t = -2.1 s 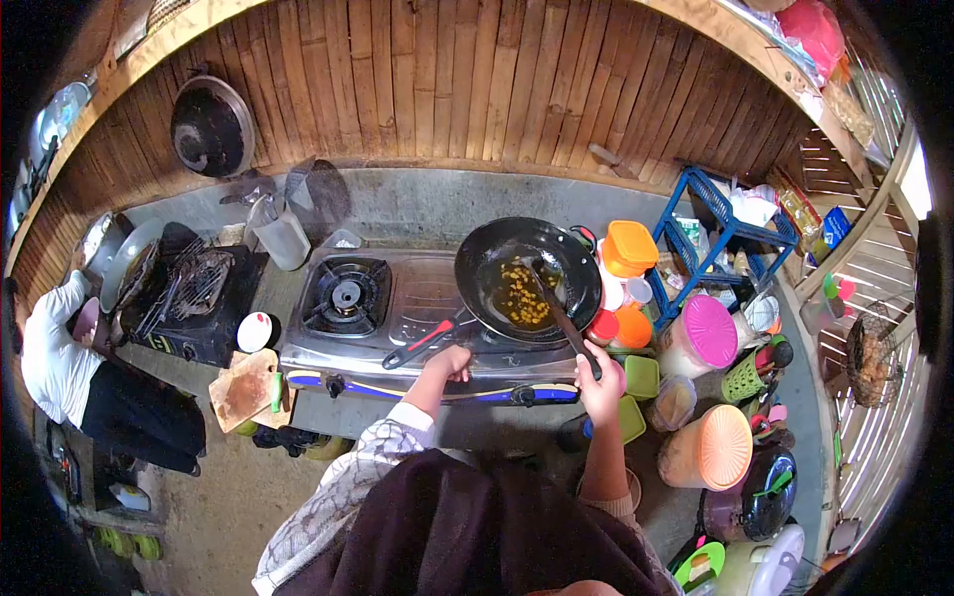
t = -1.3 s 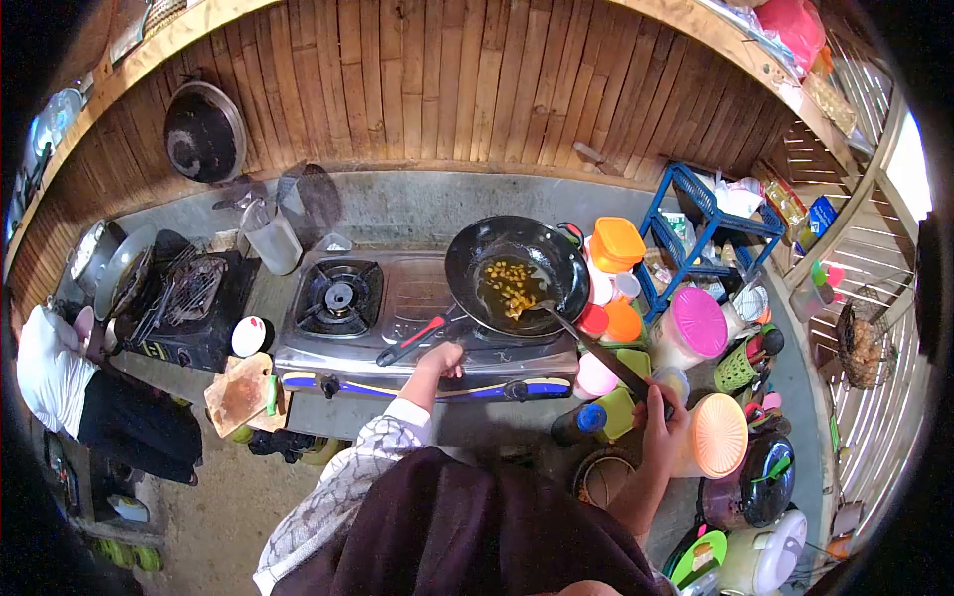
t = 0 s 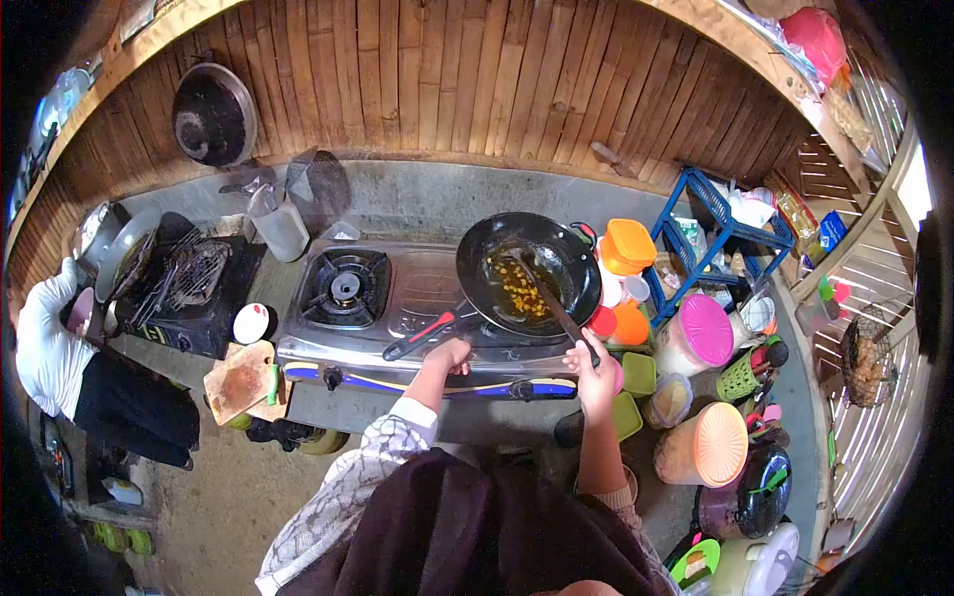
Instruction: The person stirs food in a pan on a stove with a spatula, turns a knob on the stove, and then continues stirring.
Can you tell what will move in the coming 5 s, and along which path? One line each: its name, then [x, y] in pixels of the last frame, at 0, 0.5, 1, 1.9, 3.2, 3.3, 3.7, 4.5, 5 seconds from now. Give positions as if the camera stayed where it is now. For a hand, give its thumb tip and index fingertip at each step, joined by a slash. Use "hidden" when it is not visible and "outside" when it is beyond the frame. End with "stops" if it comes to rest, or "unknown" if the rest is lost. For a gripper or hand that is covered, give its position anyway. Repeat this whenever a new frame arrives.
metal spatula with long dark handle: [556, 307] [582, 321] [607, 354] [573, 341] [598, 347] [602, 353] [613, 365] [571, 330] [553, 304]
right hand: [580, 341]/[583, 326] [600, 349]/[601, 337] [651, 388]/[646, 381] [604, 387]/[608, 370] [630, 388]/[630, 373] [639, 395]/[639, 382] [659, 411]/[656, 400] [603, 373]/[606, 361] [578, 343]/[584, 328]

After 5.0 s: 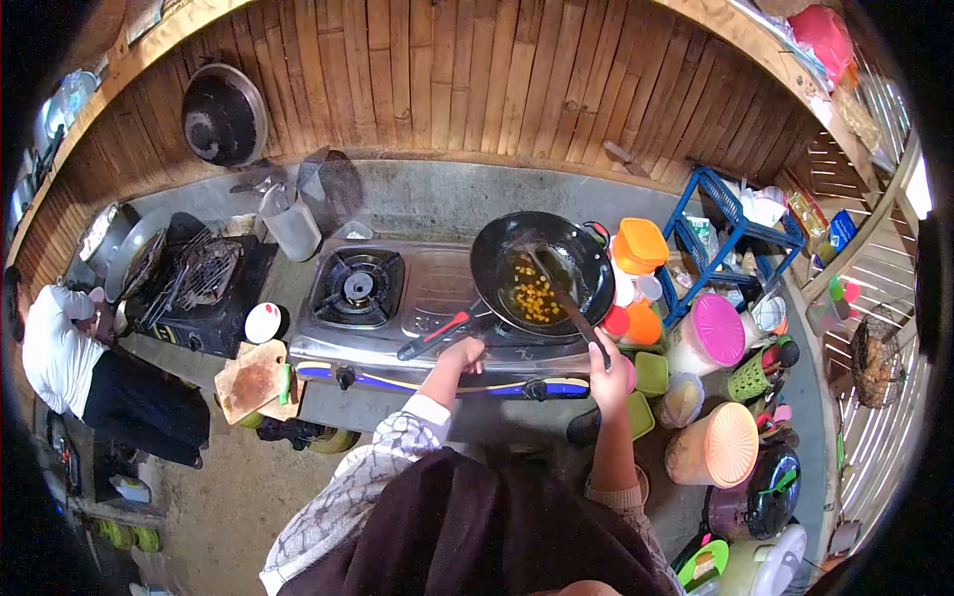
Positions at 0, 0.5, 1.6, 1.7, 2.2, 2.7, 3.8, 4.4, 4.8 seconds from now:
metal spatula with long dark handle: [568, 304] [592, 325] [615, 358] [605, 350] [573, 312] [587, 317] [634, 367] [594, 344] [570, 314]
right hand: [593, 342]/[599, 327] [616, 366]/[621, 352] [661, 389]/[659, 385] [645, 376]/[638, 373] [602, 346]/[600, 337] [613, 346]/[610, 337] [674, 408]/[679, 399] [621, 390]/[626, 377] [581, 359]/[588, 338]

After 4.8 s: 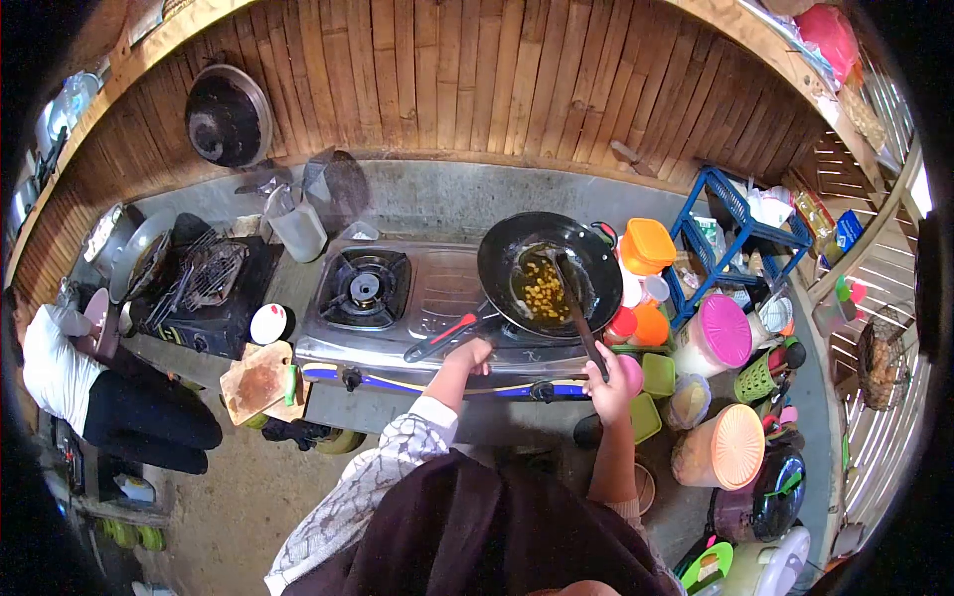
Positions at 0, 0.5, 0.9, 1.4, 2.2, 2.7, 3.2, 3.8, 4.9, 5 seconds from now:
metal spatula with long dark handle: [578, 316] [572, 291] [576, 295] [614, 354] [598, 340] [579, 301] [597, 334] [629, 356] [579, 318] [583, 326]
right hand: [589, 361]/[596, 340] [586, 335]/[591, 318] [598, 341]/[598, 324] [646, 404]/[645, 386] [618, 389]/[617, 369] [591, 344]/[595, 323] [614, 369]/[615, 352] [686, 384]/[673, 385] [603, 356]/[607, 345] [610, 362]/[613, 353]

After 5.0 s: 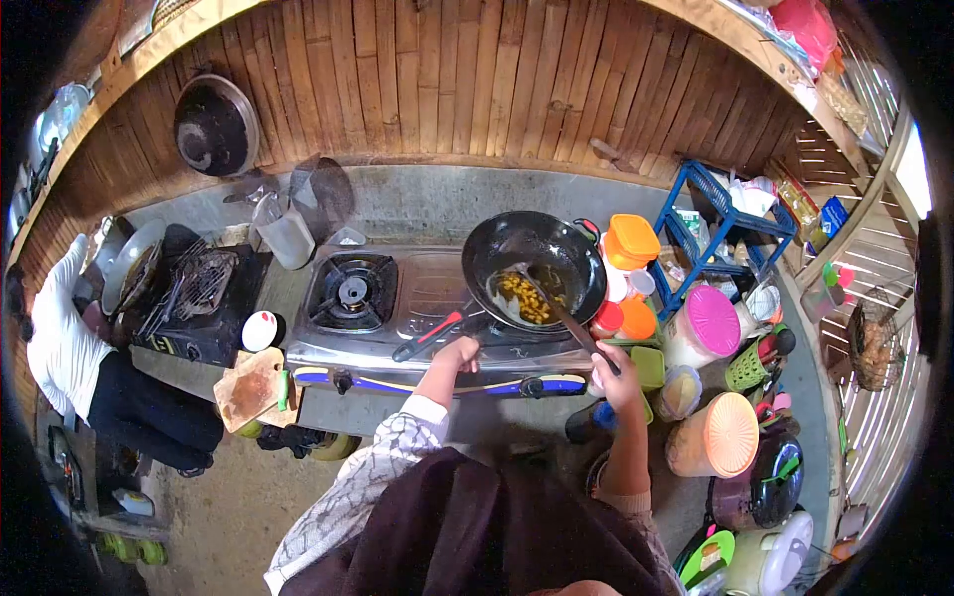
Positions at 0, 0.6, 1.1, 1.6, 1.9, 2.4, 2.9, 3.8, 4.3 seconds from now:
metal spatula with long dark handle: [568, 320] [608, 356] [624, 357] [603, 329] [577, 302] [555, 284] [577, 317] [633, 365] [604, 358]
right hand: [597, 355]/[599, 345] [660, 380]/[658, 376] [674, 378]/[670, 374] [632, 358]/[633, 349] [605, 334]/[604, 324] [584, 319]/[581, 312] [605, 352]/[606, 344] [674, 405]/[676, 391] [648, 388]/[648, 380]

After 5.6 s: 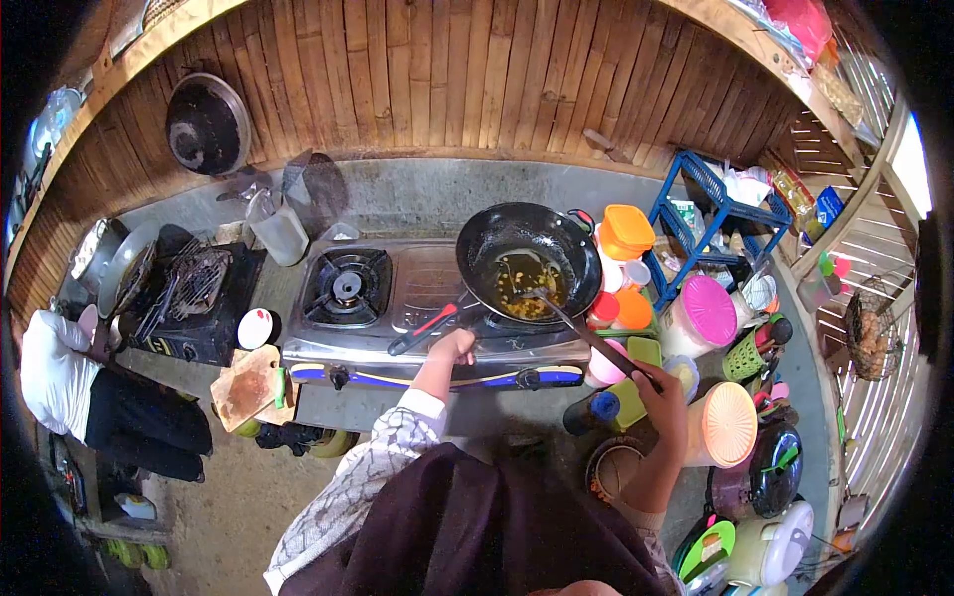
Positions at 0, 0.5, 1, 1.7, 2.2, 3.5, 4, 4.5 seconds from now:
metal spatula with long dark handle: [595, 340] [598, 347] [564, 305] [551, 285] [568, 322] [552, 288] [560, 292] [593, 331]
right hand: [638, 374]/[638, 365] [631, 386]/[635, 365] [587, 344]/[592, 326] [570, 320]/[572, 304] [602, 354]/[605, 339] [584, 316]/[583, 307] [587, 322]/[586, 314] [626, 363]/[626, 348]

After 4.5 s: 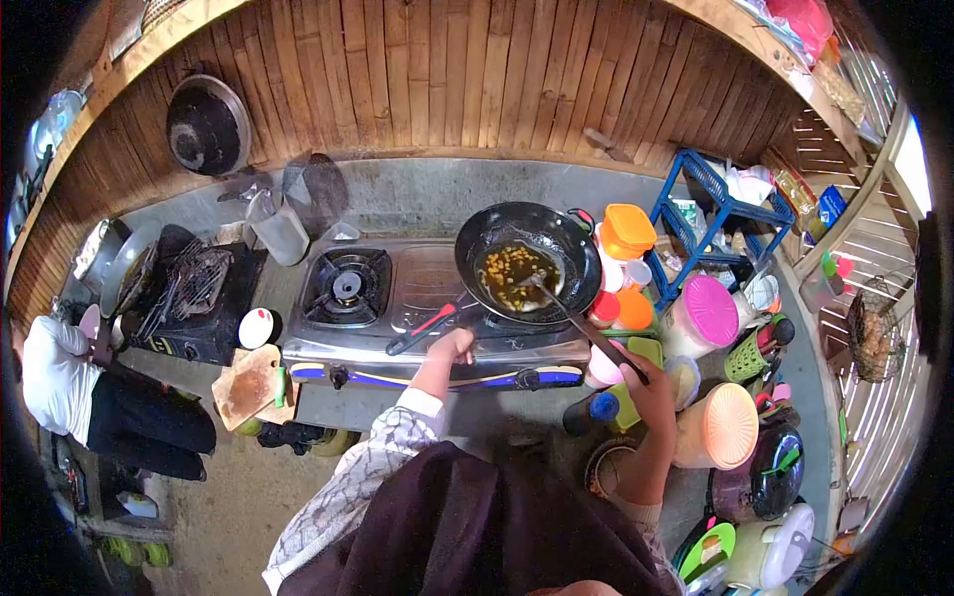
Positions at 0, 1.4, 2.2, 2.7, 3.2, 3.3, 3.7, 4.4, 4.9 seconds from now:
metal spatula with long dark handle: [592, 332] [579, 303] [570, 291] [596, 334] [604, 354] [596, 347] [568, 309] [545, 284] [572, 321]
right hand: [624, 365]/[625, 349] [598, 337]/[605, 326] [583, 323]/[591, 310] [617, 372]/[622, 359] [643, 389]/[645, 378] [633, 384]/[636, 374] [590, 353]/[597, 332] [556, 324]/[565, 300] [597, 364]/[601, 340]

